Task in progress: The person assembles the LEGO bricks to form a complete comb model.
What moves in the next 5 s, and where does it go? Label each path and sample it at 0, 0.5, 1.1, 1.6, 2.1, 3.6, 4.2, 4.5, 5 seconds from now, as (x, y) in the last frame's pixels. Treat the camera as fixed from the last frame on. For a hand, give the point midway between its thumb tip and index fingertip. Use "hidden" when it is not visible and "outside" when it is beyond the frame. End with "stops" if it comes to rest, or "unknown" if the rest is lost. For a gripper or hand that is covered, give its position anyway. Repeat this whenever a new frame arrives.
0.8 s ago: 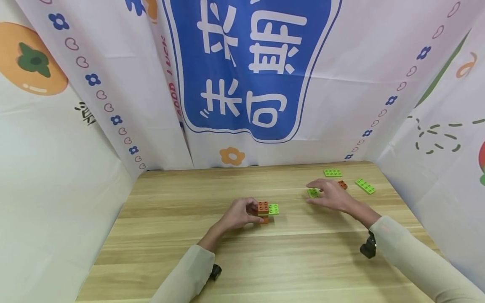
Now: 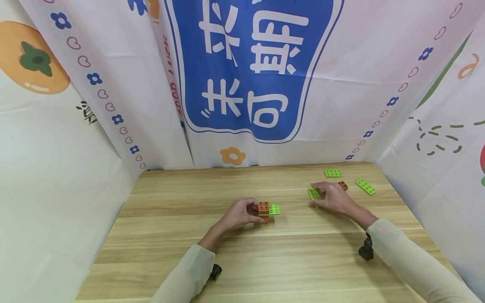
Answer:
lime green 2x4 LEGO plate: (314, 194) (313, 195) (313, 196) (313, 196) (312, 194) (296, 196) (287, 199) (282, 200) (277, 202)
right hand: (304, 193) (303, 194) (303, 194) (303, 195) (301, 193) (285, 196) (276, 200) (272, 202) (266, 204)

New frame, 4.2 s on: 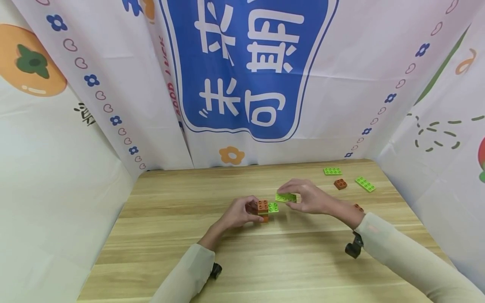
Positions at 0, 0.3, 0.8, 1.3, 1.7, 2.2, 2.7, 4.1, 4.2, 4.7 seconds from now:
lime green 2x4 LEGO plate: (286, 198) (281, 199) (275, 201) (271, 203) stops
right hand: (275, 199) (270, 201) (264, 203) (260, 204) (258, 204) (256, 205) (255, 205) (256, 205) (258, 204) (271, 200)

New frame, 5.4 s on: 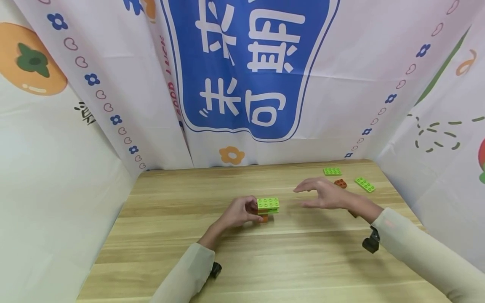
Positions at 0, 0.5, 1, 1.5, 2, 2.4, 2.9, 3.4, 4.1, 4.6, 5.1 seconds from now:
orange 2x2 LEGO brick: (354, 213) (354, 213) (354, 213) (354, 213) (354, 213) (354, 213) (355, 210) (352, 210) (345, 206) (333, 203) (322, 200)
right hand: (291, 199) (307, 199) (320, 203) (331, 205) (341, 210) (344, 211) (346, 212) (344, 211) (336, 206) (326, 203) (313, 200)

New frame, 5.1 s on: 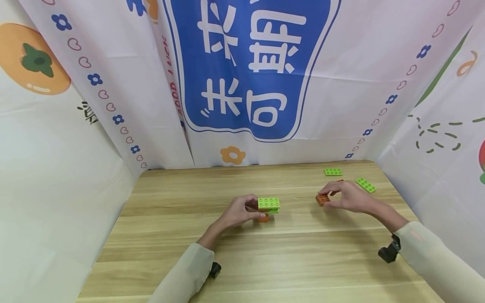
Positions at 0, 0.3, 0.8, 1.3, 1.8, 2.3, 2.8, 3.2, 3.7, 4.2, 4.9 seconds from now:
orange 2x2 LEGO brick: (322, 199) (315, 197) (304, 194) (293, 194) (282, 195) (273, 195) (267, 197) stops
right hand: (314, 200) (307, 198) (296, 194) (285, 195) (273, 197) (264, 198) (258, 200) stops

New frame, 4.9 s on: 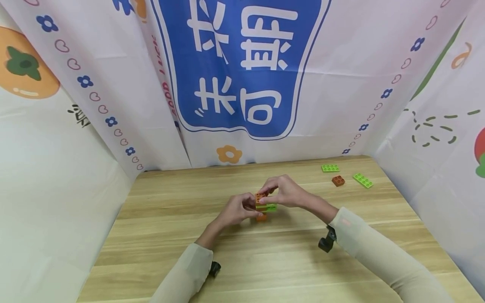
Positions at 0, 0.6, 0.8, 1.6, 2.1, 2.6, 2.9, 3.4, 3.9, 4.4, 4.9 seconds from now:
right hand: (252, 200) (252, 200) (251, 200) (259, 193) (275, 188) (290, 182) (297, 177) (309, 172) (315, 169) stops

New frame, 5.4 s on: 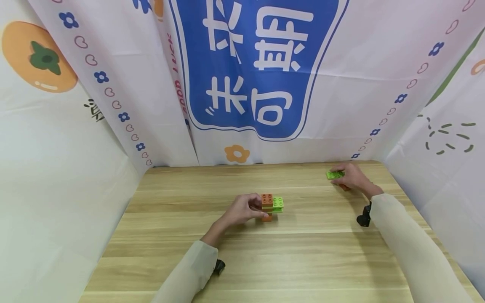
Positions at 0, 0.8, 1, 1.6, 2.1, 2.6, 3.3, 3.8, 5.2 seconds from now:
lime green 2x4 LEGO plate: (336, 174) (333, 178) (332, 177) (330, 178) (325, 177) (319, 177) (308, 180) (297, 185) (276, 195)
right hand: (323, 176) (322, 179) (321, 179) (319, 179) (314, 179) (308, 180) (296, 183) (284, 188) (263, 198)

